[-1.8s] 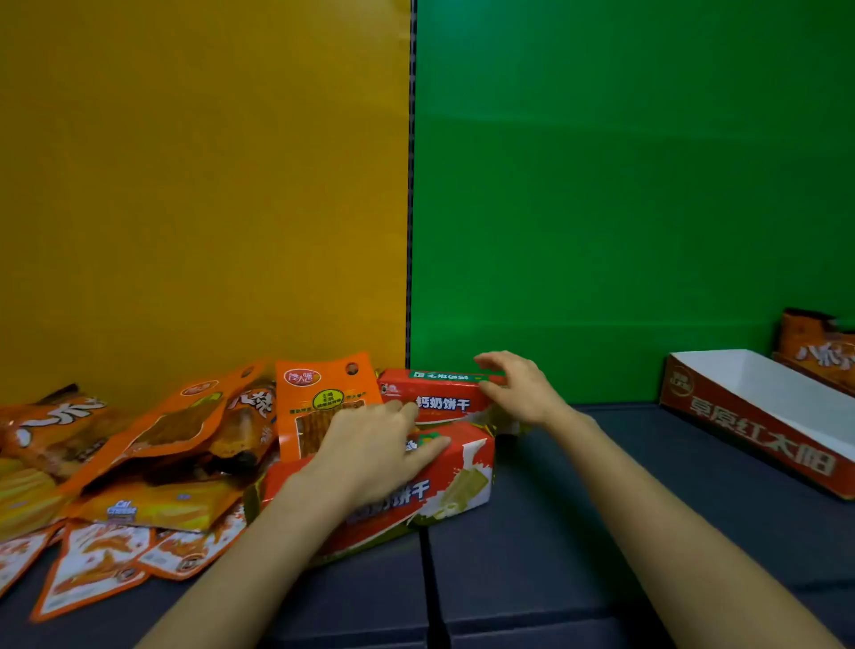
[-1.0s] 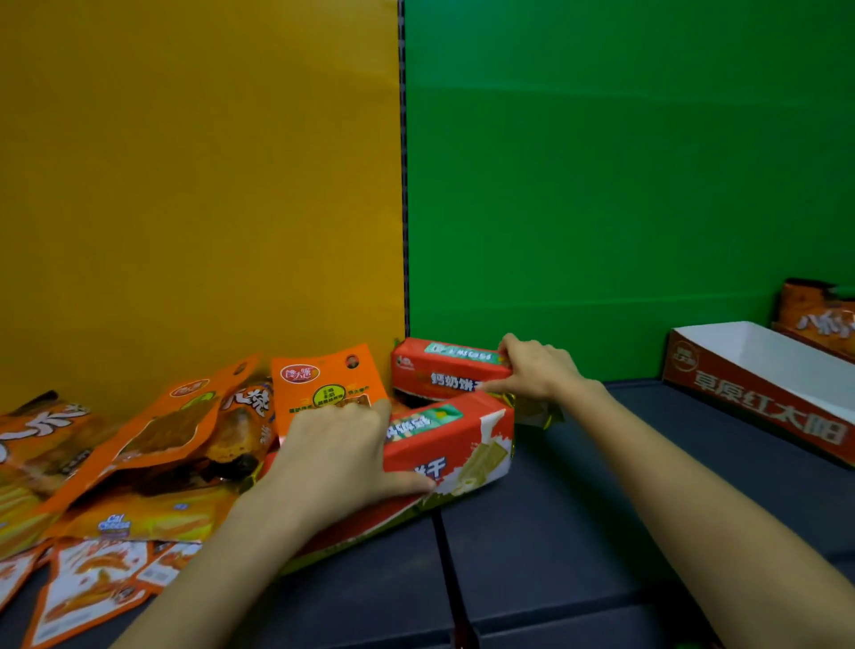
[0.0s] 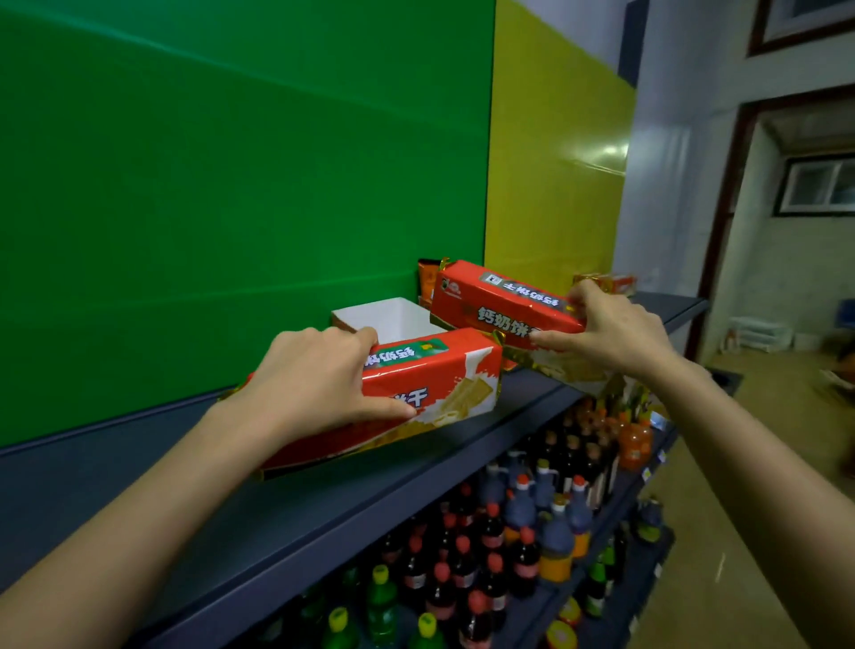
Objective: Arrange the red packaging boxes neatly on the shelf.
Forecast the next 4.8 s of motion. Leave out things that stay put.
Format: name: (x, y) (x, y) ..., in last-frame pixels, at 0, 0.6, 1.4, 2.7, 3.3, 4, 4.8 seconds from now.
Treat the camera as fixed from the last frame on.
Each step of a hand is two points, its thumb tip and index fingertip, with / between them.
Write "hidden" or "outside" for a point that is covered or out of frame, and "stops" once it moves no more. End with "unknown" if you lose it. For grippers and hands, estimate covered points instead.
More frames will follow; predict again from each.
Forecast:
red biscuit box: (381, 395) (599, 376) (697, 312) (656, 288) (649, 273) (646, 273) (675, 266)
red biscuit box: (521, 321) (725, 333) (808, 296) (703, 256) (673, 281) (651, 287) (683, 276)
left hand: (424, 409)/(379, 343) (635, 382)/(593, 333) (726, 314)/(695, 290) (664, 289)/(641, 278) (639, 272)/(624, 273) (636, 271)/(611, 282) (662, 285)/(654, 291)
right hand: (526, 330)/(563, 298) (740, 336)/(771, 310) (816, 292)/(844, 277) (722, 257)/(722, 247) (690, 281)/(675, 273) (657, 272)/(646, 272) (669, 280)/(664, 281)

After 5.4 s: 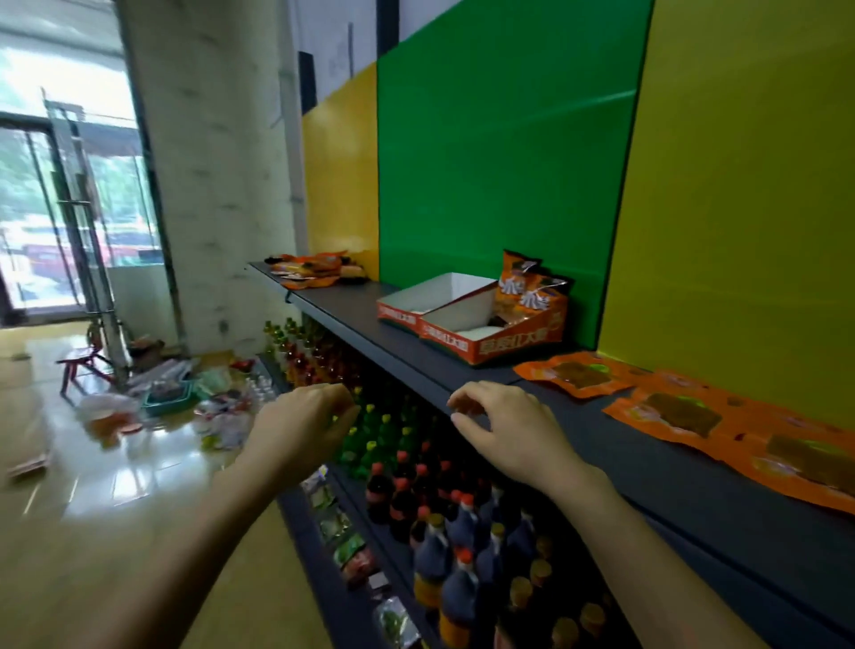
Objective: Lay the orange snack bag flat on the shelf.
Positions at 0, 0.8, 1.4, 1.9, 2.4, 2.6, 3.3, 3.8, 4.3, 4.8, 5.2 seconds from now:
flat orange snack bag: (310, 282) (310, 282) (310, 282) (310, 282) (308, 282) (314, 282) (297, 259) (296, 265) (288, 281) (240, 326) (225, 363)
flat orange snack bag: hidden hidden hidden (319, 259) (319, 259) (320, 256) (331, 263) (323, 259) (324, 250) (311, 294) (332, 329)
left hand: (365, 398)/(359, 396) (235, 333)/(231, 337) (234, 288)/(230, 293) (247, 274)/(247, 277) (279, 259)/(280, 263) (290, 251)/(291, 256) (310, 257)/(309, 260) (305, 255)/(305, 254) (304, 251)/(309, 246) (295, 294)/(298, 288) (314, 329)/(326, 323)
right hand: (450, 406)/(444, 399) (274, 323)/(275, 321) (277, 283)/(281, 283) (297, 278)/(321, 287) (313, 282)/(316, 287) (321, 279)/(322, 281) (298, 258)/(301, 259) (298, 265)/(297, 265) (282, 282)/(281, 281) (216, 323)/(214, 321) (189, 360)/(189, 355)

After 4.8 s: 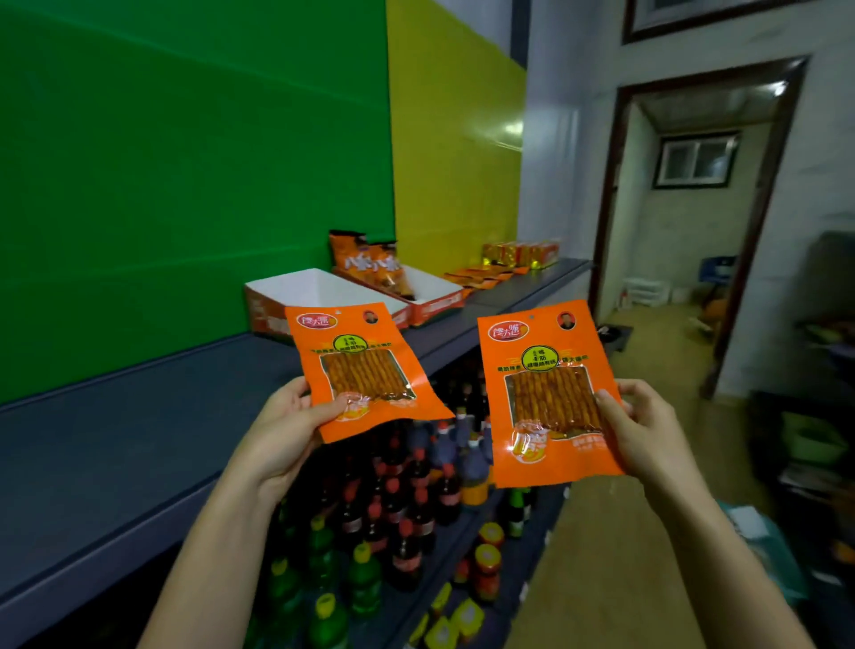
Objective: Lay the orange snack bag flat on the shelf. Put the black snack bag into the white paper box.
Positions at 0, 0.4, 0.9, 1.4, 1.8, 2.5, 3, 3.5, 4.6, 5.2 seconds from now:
flat orange snack bag: (548, 397) (624, 347) (584, 286) (534, 272) (502, 283) (498, 292) (510, 287) stops
flat orange snack bag: (363, 371) (481, 336) (500, 290) (481, 288) (486, 295) stops
left hand: (352, 398)/(354, 378) (484, 351)/(479, 335) (505, 297)/(500, 287) (489, 290)/(484, 283) (494, 295)/(484, 290) (486, 299)/(467, 291) (495, 289)/(477, 297) (462, 399)/(442, 428) unknown
right hand: (595, 386)/(594, 392) (661, 342)/(660, 344) (609, 278)/(606, 280) (549, 264)/(548, 266) (516, 272)/(514, 275) (514, 279)/(511, 281) (510, 275)/(500, 273) (455, 355)/(432, 350) outside outside

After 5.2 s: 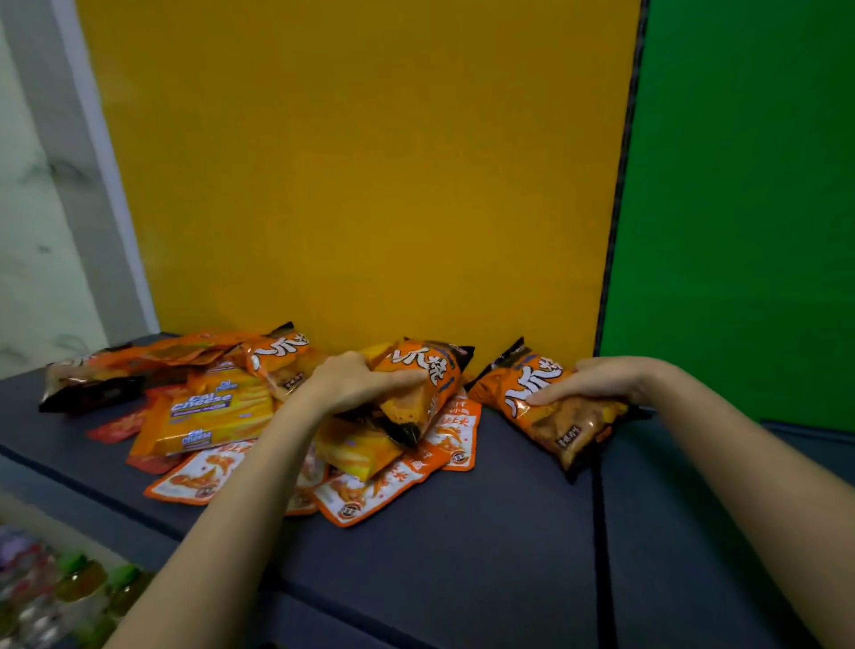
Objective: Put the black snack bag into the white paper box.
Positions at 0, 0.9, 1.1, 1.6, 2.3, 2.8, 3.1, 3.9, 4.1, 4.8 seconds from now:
black and orange snack bag: (417, 385) (711, 360) outside hidden hidden hidden outside outside hidden hidden
black and orange snack bag: (548, 405) outside hidden hidden hidden hidden hidden hidden hidden hidden
left hand: (425, 368)/(382, 391) (781, 394)/(694, 308) outside unknown
right hand: (538, 411)/(544, 410) outside unknown

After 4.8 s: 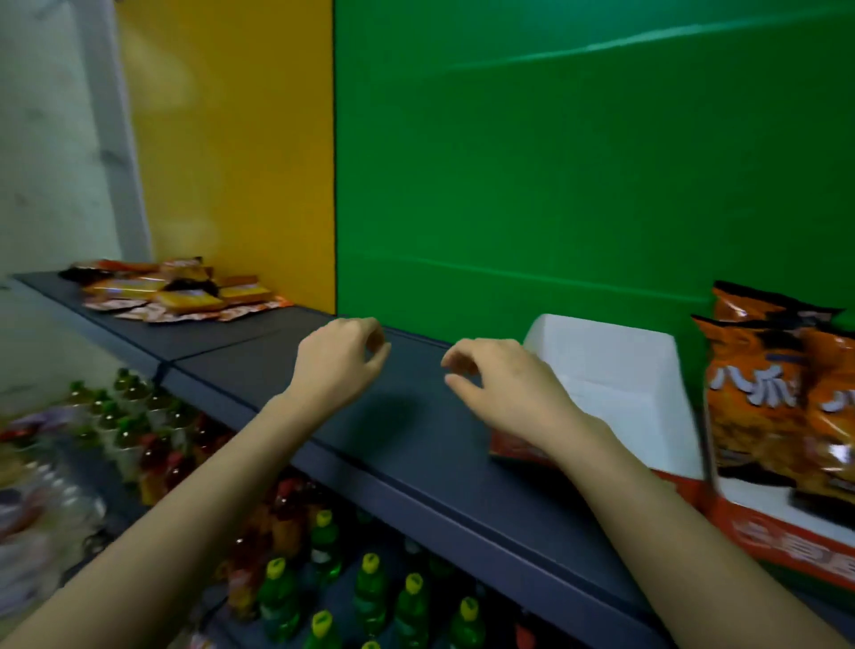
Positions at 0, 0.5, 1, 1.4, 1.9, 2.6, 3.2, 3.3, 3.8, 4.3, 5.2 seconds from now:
black and orange snack bag: hidden (169, 270) (169, 270) (171, 270) (167, 267) (135, 230) (122, 238) (124, 238) (124, 238) (113, 304) (613, 530)
black and orange snack bag: hidden (89, 271) (89, 271) (89, 271) (97, 267) (108, 276) (103, 267) (93, 258) (88, 208) (151, 272) (495, 352)
left hand: (390, 332)/(382, 334) (110, 320)/(106, 324) (84, 291)/(83, 295) (100, 262)/(101, 265) (94, 246)/(89, 248) (99, 261)/(93, 261) (92, 259)/(98, 250) (86, 252)/(87, 237) (96, 215)/(96, 198) (148, 279)/(165, 256) (502, 368)/(531, 327)
right hand: (445, 369)/(437, 359) (182, 324)/(189, 318) (163, 289)/(172, 286) (171, 265)/(200, 261) (144, 264)/(192, 271) (139, 227)/(162, 225) (132, 235)/(154, 233) (138, 236)/(154, 232) (134, 236)/(171, 238) (128, 294)/(175, 294) (594, 474)/(767, 508)

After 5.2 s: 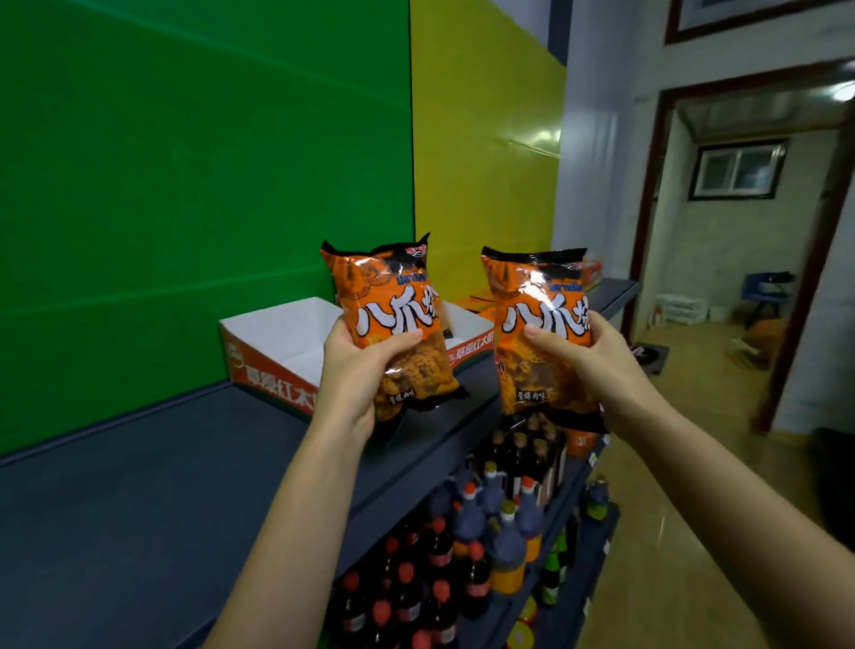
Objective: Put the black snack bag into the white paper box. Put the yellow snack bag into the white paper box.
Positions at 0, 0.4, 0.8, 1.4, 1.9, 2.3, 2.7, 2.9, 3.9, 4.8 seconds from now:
black and orange snack bag: (545, 337) (515, 286) (512, 243) (470, 286) (480, 290) (476, 290) hidden hidden hidden hidden
black and orange snack bag: (394, 328) (424, 301) (441, 269) (422, 309) (419, 311) (419, 311) hidden hidden hidden hidden
left hand: (424, 328)/(391, 301) (443, 302)/(407, 281) (448, 271)/(408, 256) (429, 317)/(385, 295) (409, 311)/(378, 298) (252, 400)/(234, 408) unknown
right hand: (527, 328)/(545, 306) (501, 277)/(519, 266) (500, 239)/(507, 227) (451, 290)/(451, 272) (448, 289)/(452, 257) (354, 371)/(327, 363) outside unknown

